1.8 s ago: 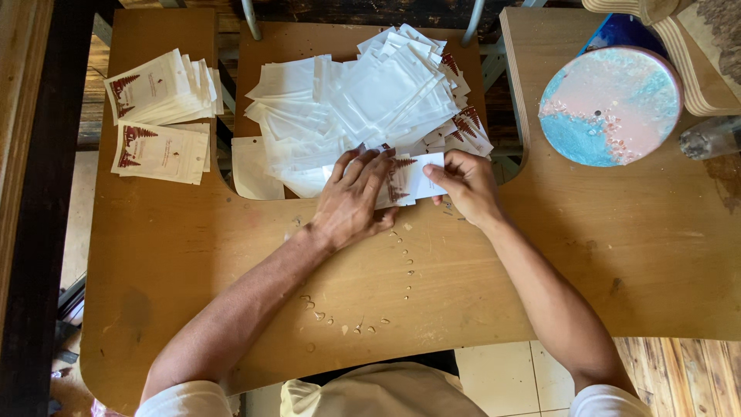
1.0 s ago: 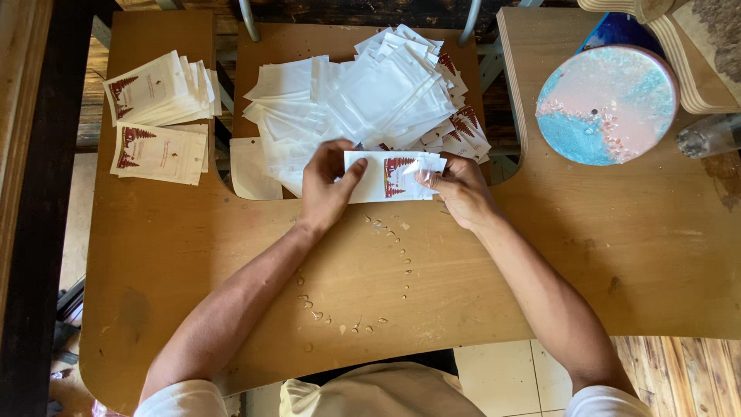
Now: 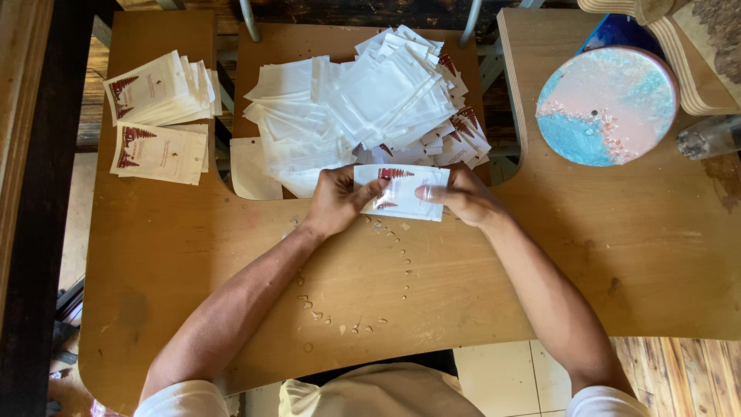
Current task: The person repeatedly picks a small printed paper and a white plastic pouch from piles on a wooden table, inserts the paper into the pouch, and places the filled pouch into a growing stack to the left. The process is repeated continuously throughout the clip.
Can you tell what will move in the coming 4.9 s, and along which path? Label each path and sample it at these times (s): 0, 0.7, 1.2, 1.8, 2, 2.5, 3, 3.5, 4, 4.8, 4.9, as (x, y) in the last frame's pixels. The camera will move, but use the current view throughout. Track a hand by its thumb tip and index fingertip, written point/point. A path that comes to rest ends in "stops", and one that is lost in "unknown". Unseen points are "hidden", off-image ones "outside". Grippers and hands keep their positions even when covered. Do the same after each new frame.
white plastic pouch: (399, 191) (400, 193) (399, 189) (400, 195) (386, 221) (390, 221) (380, 206) (379, 201) (155, 118) (159, 149) (162, 150)
paper card with red tree print: (409, 191) (398, 193) (395, 189) (396, 201) (383, 226) (388, 226) (377, 212) (375, 204) (150, 119) (155, 150) (158, 151)
left hand: (380, 186)/(375, 191) (366, 176)/(369, 192) (365, 179)/(372, 186) (361, 164)/(379, 192) (387, 193)/(385, 194) (387, 190)/(380, 201) (376, 175)/(372, 178) (381, 243)/(374, 172) (173, 168)/(170, 90) (176, 145)/(88, 96) (175, 152)/(95, 100)
right hand: (413, 192)/(420, 198) (399, 199)/(413, 198) (418, 187)/(429, 199) (422, 172)/(420, 174) (398, 199)/(401, 202) (400, 195)/(401, 198) (403, 187)/(415, 197) (382, 214)/(390, 229) (380, 200)/(373, 218) (377, 196)/(372, 216) (374, 196)/(371, 217)

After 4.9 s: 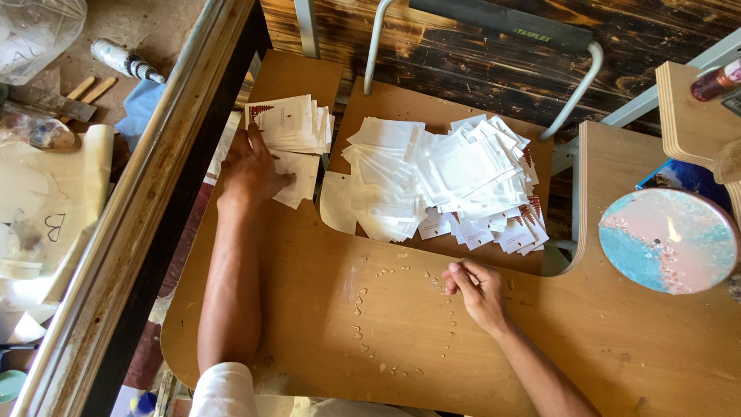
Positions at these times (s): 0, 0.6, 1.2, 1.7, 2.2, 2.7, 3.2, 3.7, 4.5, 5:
white plastic pouch: hidden hidden (483, 167) (494, 199) (453, 248) (440, 254) (435, 262) (433, 266) (435, 247) (436, 249)
paper card with red tree print: hidden hidden hidden hidden hidden (548, 236) (539, 231) (539, 236) (494, 243) (495, 243)
left hand: (294, 180)/(252, 127) (389, 154)/(374, 119) (489, 188)/(484, 140) (486, 227)/(504, 170) (461, 289)/(471, 225) (463, 285)/(466, 232) (467, 293)/(458, 239) (463, 294)/(459, 240) (462, 274)/(453, 218) (461, 277)/(460, 225)
right hand: (451, 265)/(442, 281) (453, 265)/(447, 282) (458, 262)/(451, 281) (466, 263)/(455, 274) (467, 261)/(456, 268) (497, 239)/(489, 254) (511, 247)/(539, 226) (530, 249)/(560, 230) (487, 265)/(514, 233) (487, 266)/(513, 233)

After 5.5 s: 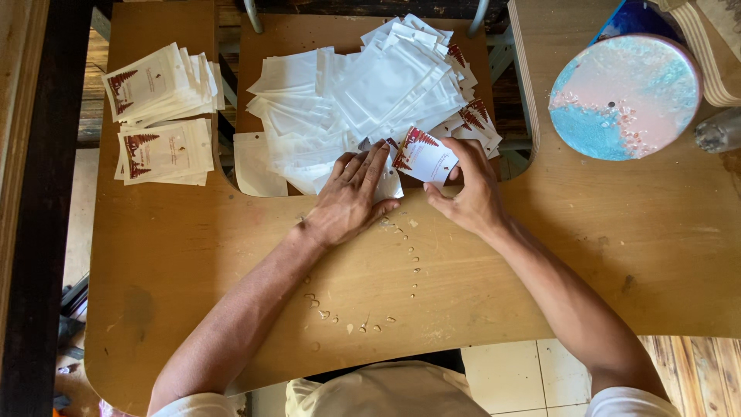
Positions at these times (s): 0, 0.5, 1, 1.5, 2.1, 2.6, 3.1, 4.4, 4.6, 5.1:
white plastic pouch: (365, 180) (369, 185) (369, 192) (369, 190) (370, 192) (371, 195) (379, 204) (403, 194) (403, 202) (411, 211)
paper card with red tree print: (425, 156) (422, 179) (422, 186) (421, 183) (422, 189) (421, 191) (419, 203) (438, 201) (438, 207) (430, 212)
left hand: (401, 205)/(386, 145) (403, 211)/(390, 149) (403, 221)/(395, 156) (404, 218)/(396, 154) (403, 219)/(393, 155) (405, 224)/(398, 161) (408, 236)/(405, 177) (394, 189)/(389, 181) (395, 205)/(393, 200) (396, 209)/(392, 206)
right hand: (430, 185)/(444, 140) (435, 205)/(430, 161) (437, 207)/(427, 166) (438, 204)/(430, 166) (440, 205)/(428, 171) (435, 212)/(424, 167) (419, 227)/(409, 198) (423, 211)/(426, 202) (426, 217)/(429, 209) (416, 217)/(429, 200)

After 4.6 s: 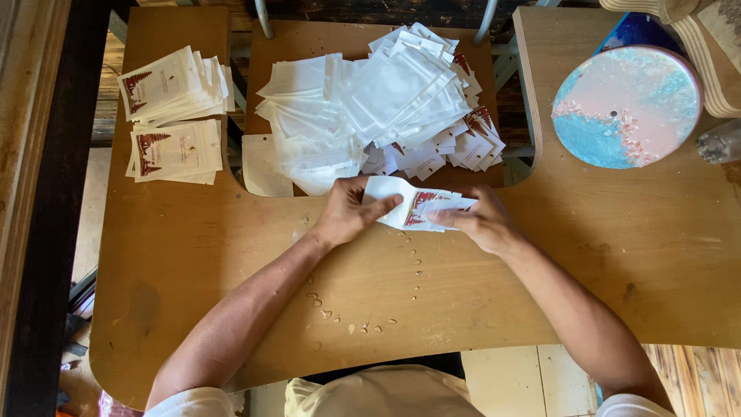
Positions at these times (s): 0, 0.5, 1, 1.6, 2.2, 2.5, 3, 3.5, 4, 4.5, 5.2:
white plastic pouch: (406, 205) (414, 214) (413, 217) (416, 218) (405, 191) (415, 222) (399, 231) (255, 161) (185, 151) (188, 150) (177, 150)
paper card with red tree print: (440, 210) (432, 215) (425, 217) (418, 217) (401, 192) (412, 228) (395, 236) (251, 162) (182, 152) (185, 151) (172, 151)
left hand: (398, 208)/(396, 203) (399, 212)/(396, 208) (404, 212)/(403, 208) (406, 213)/(402, 211) (387, 181)/(386, 194) (404, 205)/(404, 214) (405, 205)/(394, 221) (233, 136)/(250, 129) (173, 130)/(178, 107) (218, 140)/(132, 92) (418, 96)/(390, 38)
right hand: (428, 220)/(432, 212) (419, 220)/(431, 204) (423, 218)/(438, 220) (423, 220)/(437, 220) (435, 193)/(433, 192) (425, 207)/(430, 210) (417, 212)/(427, 219) (413, 218)/(407, 218) (408, 218)/(402, 218) (411, 215)/(404, 217) (417, 206)/(412, 210)

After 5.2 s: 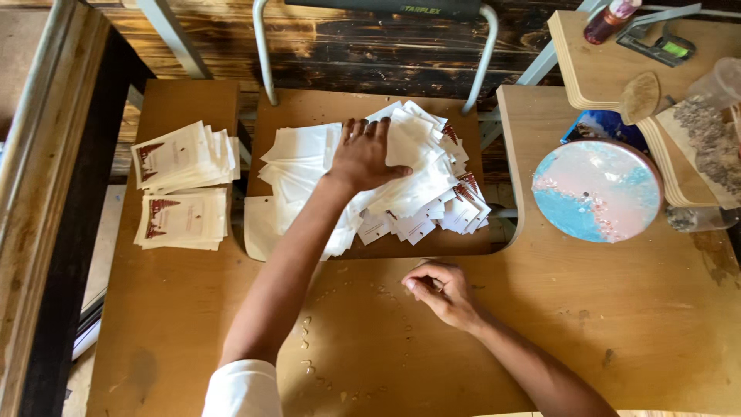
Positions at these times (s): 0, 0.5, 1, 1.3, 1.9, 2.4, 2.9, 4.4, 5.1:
white plastic pouch: (399, 156) (403, 153) (417, 266) (412, 283) (409, 285) (408, 299) (376, 274) (370, 263) (370, 264)
paper card with red tree print: hidden hidden (465, 203) (465, 206) (498, 209) (435, 231) (427, 240) stops
left hand: (410, 174)/(386, 121) (409, 167)/(392, 116) (417, 299)/(439, 248) (413, 317)/(434, 270) (408, 319)/(430, 272) (424, 331)/(421, 273) (393, 305)/(380, 248) (395, 289)/(374, 232) (392, 291)/(376, 232)
right hand: (408, 283)/(403, 285) (417, 274)/(412, 277) (447, 226)/(474, 192) (455, 232)/(474, 207) (493, 237)/(522, 205) (434, 261)/(460, 229) (430, 267)/(452, 227) stops

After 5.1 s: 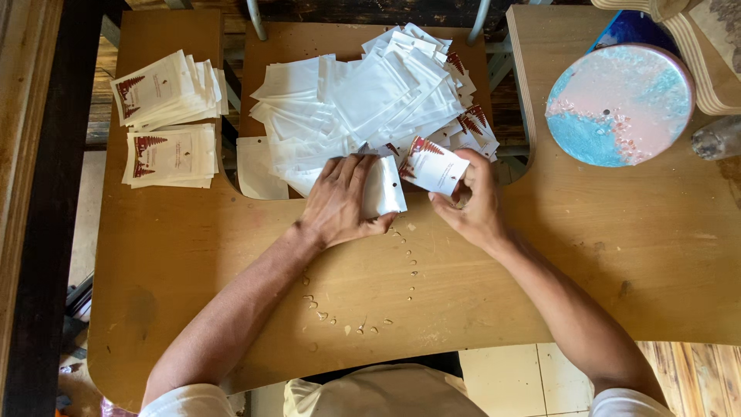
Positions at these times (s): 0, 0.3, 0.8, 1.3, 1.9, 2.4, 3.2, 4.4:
paper card with red tree print: (434, 167) (417, 194) (422, 181) (430, 173) (420, 189) (426, 192) (423, 191) (412, 199)
left hand: (394, 217)/(376, 154) (406, 232)/(390, 168) (406, 229)/(383, 165) (402, 222)/(380, 169) (404, 222)/(380, 162) (404, 226)/(381, 164) (401, 225)/(379, 163) (400, 235)/(388, 170)
right hand: (433, 197)/(458, 153) (415, 220)/(429, 173) (421, 212)/(440, 168) (432, 203)/(460, 157) (434, 216)/(435, 163) (442, 222)/(436, 171) (438, 220)/(433, 171) (429, 221)/(421, 180)

